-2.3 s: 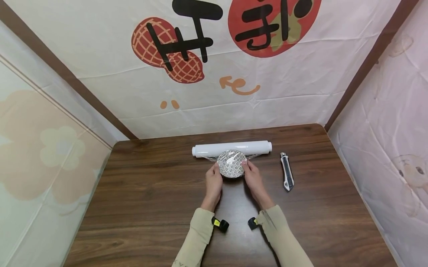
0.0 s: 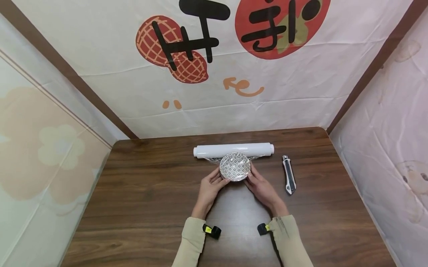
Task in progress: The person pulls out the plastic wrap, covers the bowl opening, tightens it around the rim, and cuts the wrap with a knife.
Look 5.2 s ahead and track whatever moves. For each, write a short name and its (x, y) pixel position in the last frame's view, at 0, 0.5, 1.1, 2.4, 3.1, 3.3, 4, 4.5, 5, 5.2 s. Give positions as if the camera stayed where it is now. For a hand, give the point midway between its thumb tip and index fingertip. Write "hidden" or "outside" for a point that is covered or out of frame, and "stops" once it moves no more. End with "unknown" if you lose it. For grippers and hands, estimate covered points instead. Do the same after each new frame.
patterned ceramic bowl: (235, 167) (234, 165) (234, 165) (233, 166) (233, 166) (233, 166) (229, 171) (222, 178) (219, 180) (219, 181)
white plastic wrap roll: (234, 150) (234, 150) (234, 150) (234, 150) (233, 149) (233, 148) (235, 154) (234, 164) stops
left hand: (216, 171) (215, 170) (212, 168) (209, 168) (212, 166) (214, 166) (208, 168) (202, 171) stops
right hand: (240, 167) (241, 169) (240, 170) (243, 166) (235, 146) (234, 146) (234, 155) (233, 169) (228, 157) (224, 164)

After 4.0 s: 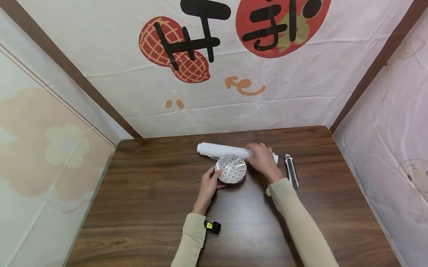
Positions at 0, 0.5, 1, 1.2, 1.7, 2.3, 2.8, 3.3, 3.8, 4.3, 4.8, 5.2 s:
patterned ceramic bowl: (231, 169) (224, 176) (221, 178) stops
white plastic wrap roll: (237, 153) (236, 163) (237, 166) (237, 166) (243, 173) (255, 176) (258, 180) (257, 181) (256, 181) (256, 182) (259, 179) (260, 179)
left hand: (211, 167) (205, 169) (202, 172) (203, 172) (204, 171) (206, 171) (204, 169) (203, 169) (210, 150) (230, 145) (233, 149) (232, 148)
right hand: (236, 154) (235, 167) (230, 156) (226, 162) (230, 169) (241, 168) (246, 170) (245, 172) (244, 172) (244, 172) (246, 171) (248, 169)

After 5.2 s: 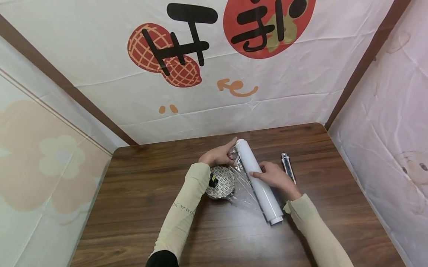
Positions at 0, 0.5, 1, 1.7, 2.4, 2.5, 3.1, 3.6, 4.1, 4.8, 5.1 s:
black and silver utility knife: (288, 171) (288, 171) (286, 168) (263, 160) (249, 157) (248, 157) (247, 154) (246, 153) (246, 159) (247, 165) (246, 165)
right hand: (245, 171) (274, 169) (275, 170) (253, 160) (241, 156) (240, 156) (238, 153) (238, 149) (236, 159) (238, 164) (236, 164)

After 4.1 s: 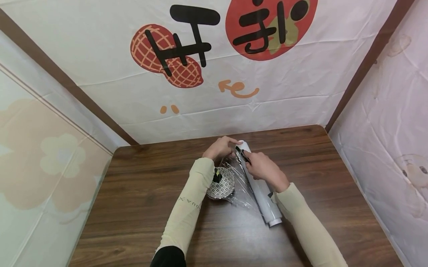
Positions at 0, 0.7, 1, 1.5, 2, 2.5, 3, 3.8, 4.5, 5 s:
black and silver utility knife: (247, 159) (249, 162) (248, 162) (249, 164) (251, 167) (255, 175) (258, 180) (267, 196) (266, 198) (272, 213)
right hand: (236, 160) (238, 165) (237, 165) (241, 169) (242, 172) (246, 180) (247, 182) (256, 195) (257, 200) (262, 217)

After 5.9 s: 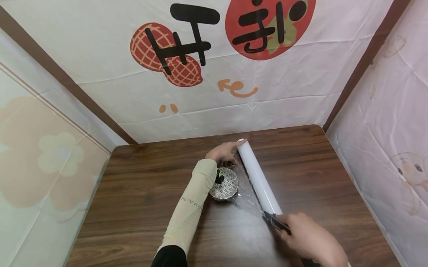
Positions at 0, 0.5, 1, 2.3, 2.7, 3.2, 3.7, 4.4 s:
white plastic wrap roll: (259, 181) (260, 179) (257, 180) (253, 182) (253, 181) (259, 178) (272, 175) (272, 175)
black and silver utility knife: (280, 225) (287, 236) (290, 196) (293, 165) (288, 166) stops
left hand: (232, 150) (235, 150) (233, 146) (216, 156) (249, 186) (268, 205) (228, 173) (208, 170)
right hand: (268, 231) (273, 238) (283, 201) (286, 164) (281, 164) (280, 163) (284, 160) (234, 204)

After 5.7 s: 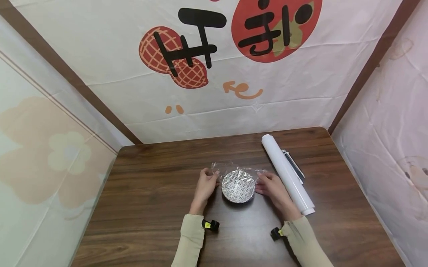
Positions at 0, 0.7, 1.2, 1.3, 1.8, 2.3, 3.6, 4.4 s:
left hand: (204, 169) (217, 169) (223, 171) (223, 170) (216, 167) (208, 170) (227, 187) (225, 187)
right hand: (250, 174) (245, 169) (243, 172) (245, 169) (248, 164) (248, 168) (238, 185) (237, 187)

